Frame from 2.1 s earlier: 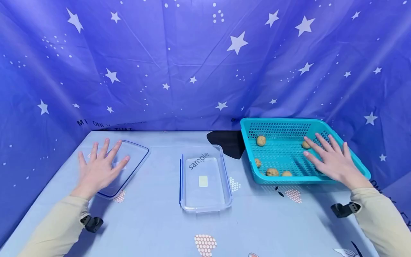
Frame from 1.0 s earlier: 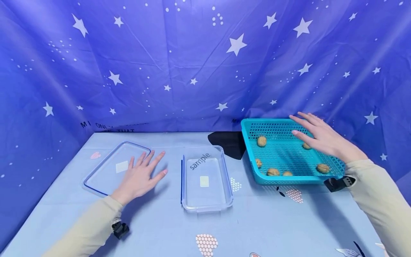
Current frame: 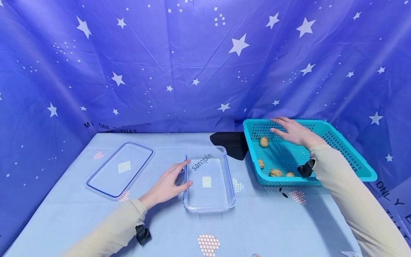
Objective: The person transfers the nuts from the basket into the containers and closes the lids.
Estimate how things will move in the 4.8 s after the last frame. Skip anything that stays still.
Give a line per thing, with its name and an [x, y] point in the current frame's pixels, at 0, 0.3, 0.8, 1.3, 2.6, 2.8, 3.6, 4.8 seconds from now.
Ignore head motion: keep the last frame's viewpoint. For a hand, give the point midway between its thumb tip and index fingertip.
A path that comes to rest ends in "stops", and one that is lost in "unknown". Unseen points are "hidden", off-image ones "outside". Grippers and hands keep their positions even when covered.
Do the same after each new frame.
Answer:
walnut: [264, 142] [264, 142] [264, 142] [263, 144] [264, 133] [265, 130] [248, 131] [214, 140]
right hand: [274, 125] [271, 129] [268, 137] [266, 143] [268, 132] [269, 129] [253, 129] [217, 140]

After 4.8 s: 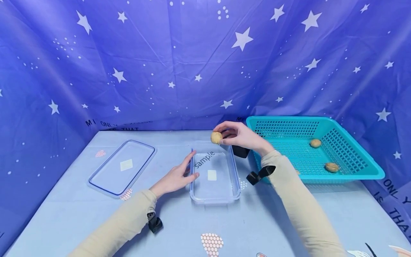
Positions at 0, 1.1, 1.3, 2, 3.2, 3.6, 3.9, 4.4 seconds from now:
walnut: [216, 138] [202, 148] [203, 151] [199, 165] stops
right hand: [220, 137] [205, 148] [205, 150] [205, 151] [221, 147] [241, 148] [249, 150] [263, 151]

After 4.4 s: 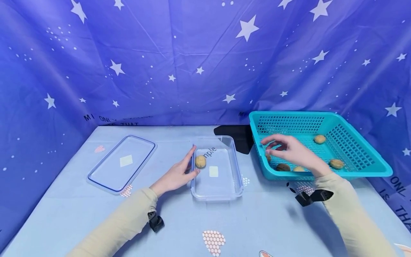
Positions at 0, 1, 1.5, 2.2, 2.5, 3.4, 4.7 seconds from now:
walnut: hidden hidden hidden [273, 164] [273, 162] [267, 156] [222, 167]
right hand: [267, 148] [272, 165] [273, 170] [274, 164] [274, 162] [269, 156] [219, 167]

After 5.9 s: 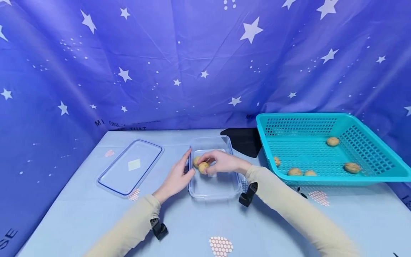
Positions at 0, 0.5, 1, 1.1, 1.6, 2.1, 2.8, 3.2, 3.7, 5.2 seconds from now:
walnut: [204, 168] [200, 191] stops
right hand: [204, 170] [205, 164] [220, 162] [224, 160] [246, 156] [268, 146] [277, 150] [276, 155] [275, 158] [278, 155]

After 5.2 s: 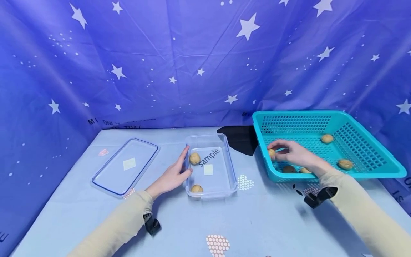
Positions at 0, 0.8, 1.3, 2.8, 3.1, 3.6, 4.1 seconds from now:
walnut: [272, 154] [271, 147] [253, 152] [209, 174] [203, 174] [195, 170] [195, 170]
right hand: [274, 153] [273, 144] [256, 151] [210, 175] [204, 174] [204, 175] [216, 173]

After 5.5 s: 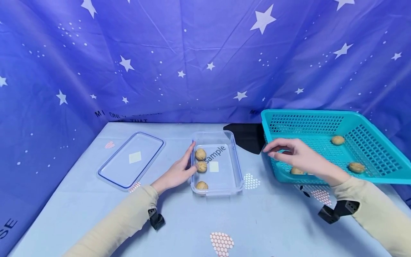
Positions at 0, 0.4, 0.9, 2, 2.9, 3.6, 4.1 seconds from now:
walnut: [297, 171] [297, 171] [297, 171] [297, 171] [292, 171] [288, 169] [287, 162]
right hand: [272, 154] [279, 153] [286, 152] [295, 159] [292, 169] [291, 169] [289, 161]

